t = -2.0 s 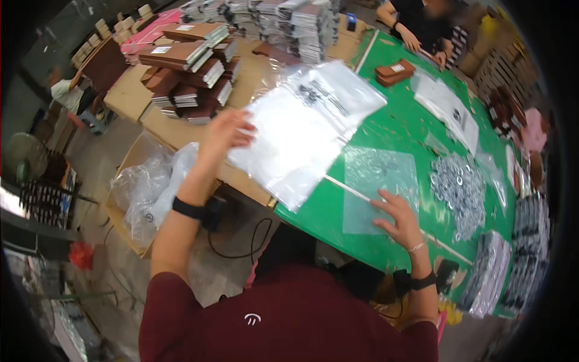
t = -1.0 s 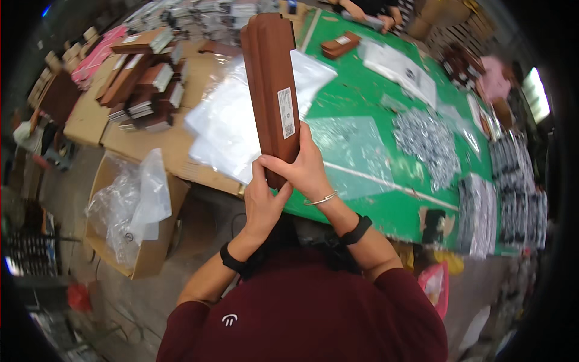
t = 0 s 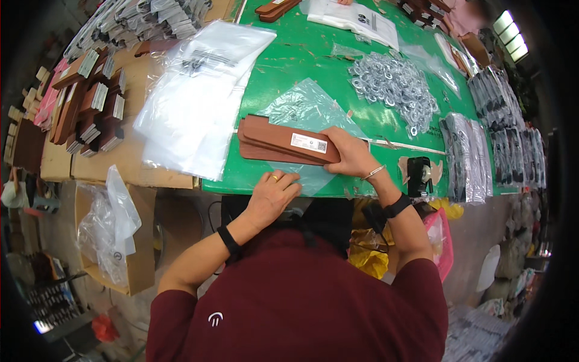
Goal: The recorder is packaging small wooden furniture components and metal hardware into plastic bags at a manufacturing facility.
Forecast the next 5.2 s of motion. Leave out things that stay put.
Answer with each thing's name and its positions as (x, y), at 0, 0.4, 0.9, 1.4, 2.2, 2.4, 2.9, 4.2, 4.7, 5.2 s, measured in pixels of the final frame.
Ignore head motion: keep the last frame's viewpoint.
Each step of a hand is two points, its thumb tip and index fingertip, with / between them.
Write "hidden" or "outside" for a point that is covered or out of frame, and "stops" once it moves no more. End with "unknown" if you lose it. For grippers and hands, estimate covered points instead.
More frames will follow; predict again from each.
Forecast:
bundle of brown wooden panels: (291, 144) (312, 108) (308, 141) (358, 132) (413, 134) (382, 89) (289, 141) (283, 138) stops
small clear plastic sheet: (306, 118) (302, 140) (317, 115) (317, 115) (318, 145) (305, 154) (301, 165) (310, 167) stops
large clear plastic bag: (204, 98) (204, 98) (204, 98) (204, 98) (204, 98) (204, 98) (204, 98) (209, 96) (199, 81) (212, 91)
left hand: (296, 195)/(297, 187) (306, 132)/(303, 124) (209, 107)/(211, 99) (264, 103)/(269, 78) (292, 171)/(311, 161) (296, 188)/(310, 181) (295, 193)/(308, 182) (169, 135)/(165, 128) (214, 128)/(209, 124) (191, 122)/(176, 105)
right hand: (329, 164)/(323, 134) (347, 163)/(349, 122) (327, 166)/(326, 133) (328, 182)/(339, 150) (384, 176)/(384, 146) (364, 153)/(384, 104) (311, 169)/(302, 131) (326, 144)/(325, 126) (209, 144)/(213, 115) (234, 55)/(233, 57)

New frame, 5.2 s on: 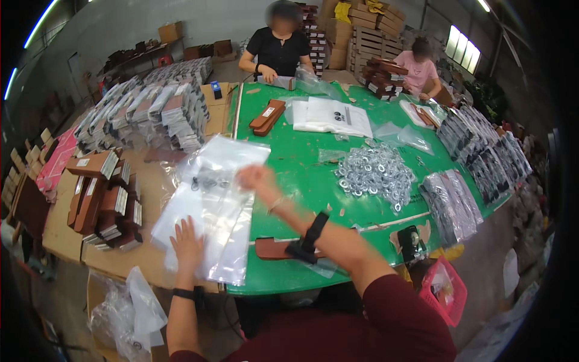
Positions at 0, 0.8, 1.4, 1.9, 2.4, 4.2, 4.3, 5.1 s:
bundle of brown wooden panels: (297, 251) (297, 251) (305, 261) (333, 274) (336, 269) (298, 243) (297, 243) (265, 238)
small clear plastic sheet: (318, 266) (318, 266) (301, 251) (337, 264) (334, 289) (310, 242) (309, 242) (273, 219)
large clear plastic bag: (222, 204) (252, 212) (238, 221) (254, 227) (295, 232) (303, 220) (301, 220) (288, 225)
left hand: (204, 231)/(189, 214) (247, 217)/(252, 198) (204, 232)/(205, 213) (251, 224)/(246, 217) (298, 247)/(302, 227) (267, 203)/(273, 193) (268, 199)/(274, 189) (243, 210)/(248, 201)
right hand: (240, 173)/(238, 174) (287, 208)/(285, 192) (328, 270)/(324, 244) (364, 284)/(357, 261) (346, 274)/(338, 273) (304, 264)/(308, 239) (302, 264)/(306, 239) (342, 240)/(336, 221)

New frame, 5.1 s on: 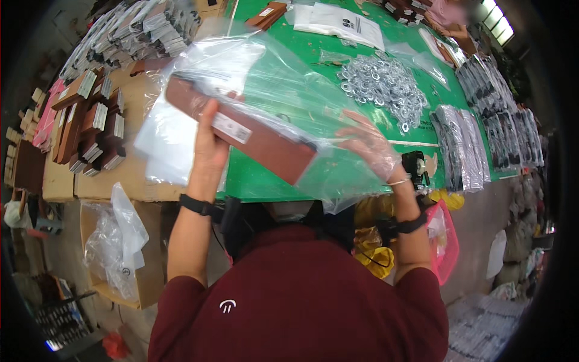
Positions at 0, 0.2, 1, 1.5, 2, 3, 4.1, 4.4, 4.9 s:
bundle of brown wooden panels: (240, 129) (236, 135) (240, 149) (276, 154) (289, 154) (289, 169) (295, 161) stops
small clear plastic sheet: (255, 112) (250, 119) (248, 141) (279, 146) (290, 147) hidden hidden hidden hidden
large clear plastic bag: (267, 113) (267, 116) (259, 115) (291, 140) (319, 143) (295, 135) (301, 142) (301, 142) (309, 146)
small packet of metal washers: hidden hidden hidden hidden hidden hidden (382, 93) (388, 91) (375, 135)
left hand: (224, 104)/(233, 97) (213, 110)/(219, 101) (189, 147)/(194, 119) (215, 159)/(215, 147) (220, 149)/(229, 148) (222, 144)/(227, 145) (199, 122)/(201, 117) (240, 129)/(244, 124) (322, 127)/(335, 111)
right hand: (338, 147)/(334, 126) (361, 180)/(341, 166) (331, 140)/(336, 132) (340, 136)/(346, 126) (416, 127)/(440, 103) (372, 134)/(369, 133) (380, 89)/(386, 88) (381, 89)/(386, 86) (380, 137)/(380, 130)

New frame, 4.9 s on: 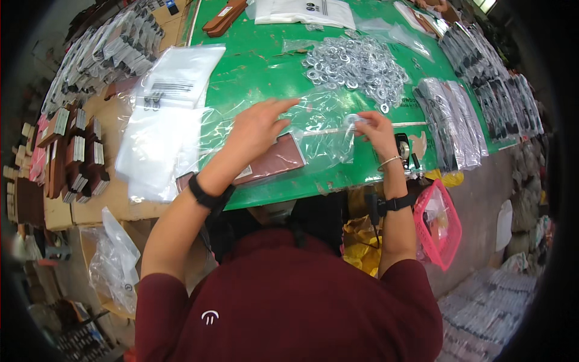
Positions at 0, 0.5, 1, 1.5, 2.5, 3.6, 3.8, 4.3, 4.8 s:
large clear plastic bag: (276, 145) (271, 137) (274, 142) (273, 144) (269, 141) (266, 142) (264, 146) (273, 143) (275, 150)
small packet of metal washers: (353, 121) (367, 101) (325, 119) hidden hidden hidden hidden (209, 158) (209, 158)
left hand: (286, 124)/(298, 104) (326, 107)/(329, 103) (322, 103)/(323, 98) (328, 103)/(329, 99) (305, 159)/(311, 130) (314, 157)/(309, 151) (314, 157)/(308, 152) (300, 132)/(310, 129) (305, 135)/(314, 124)
right hand: (358, 123)/(358, 115) (365, 109)/(363, 102) (329, 121)/(320, 110) (296, 117)/(291, 106) (352, 160)/(353, 161) (312, 167)/(311, 150) (317, 168)/(318, 147) (348, 157)/(375, 136) (341, 151)/(357, 142)

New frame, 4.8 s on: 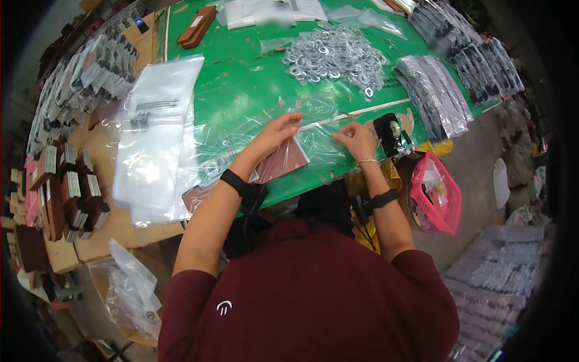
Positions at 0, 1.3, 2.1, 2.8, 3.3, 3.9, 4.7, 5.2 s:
bundle of brown wooden panels: (255, 173) (236, 181) (239, 186) (238, 182) (237, 183) (240, 180) (247, 178) (247, 178)
large clear plastic bag: (270, 149) (242, 155) (242, 159) (241, 152) (240, 153) (242, 156) (244, 169) (244, 173)
left hand: (298, 129)/(304, 117) (292, 162)/(295, 142) (275, 166)/(279, 150) (266, 163)/(273, 146) (270, 168)/(266, 160) (268, 169)/(266, 161) (257, 169)/(258, 159) (274, 166)/(278, 136)
right hand: (333, 139)/(347, 127) (269, 193)/(267, 168) (263, 119)/(265, 109) (286, 171)/(284, 164) (287, 155)/(283, 146) (268, 114)/(274, 116) (297, 172)/(294, 155) (297, 171)/(293, 154)

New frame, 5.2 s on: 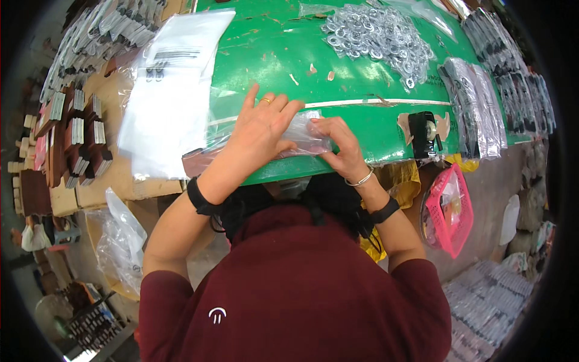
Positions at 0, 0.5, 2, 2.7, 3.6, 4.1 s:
bundle of brown wooden panels: (256, 148) (254, 152) (254, 147) (258, 144) (347, 127) (374, 123)
large clear plastic bag: (256, 140) (254, 145) (252, 141) (257, 139) (347, 127) (374, 123)
left hand: (290, 139)/(301, 107) (287, 151)/(287, 147) (304, 146)/(313, 125) (290, 136)/(305, 118) (366, 140)/(387, 117) (392, 132)/(411, 111)
right hand: (315, 150)/(315, 130) (312, 153)/(314, 139) (314, 126)/(324, 126) (318, 150)/(319, 121) (416, 143)/(433, 138) (424, 140)/(436, 136)

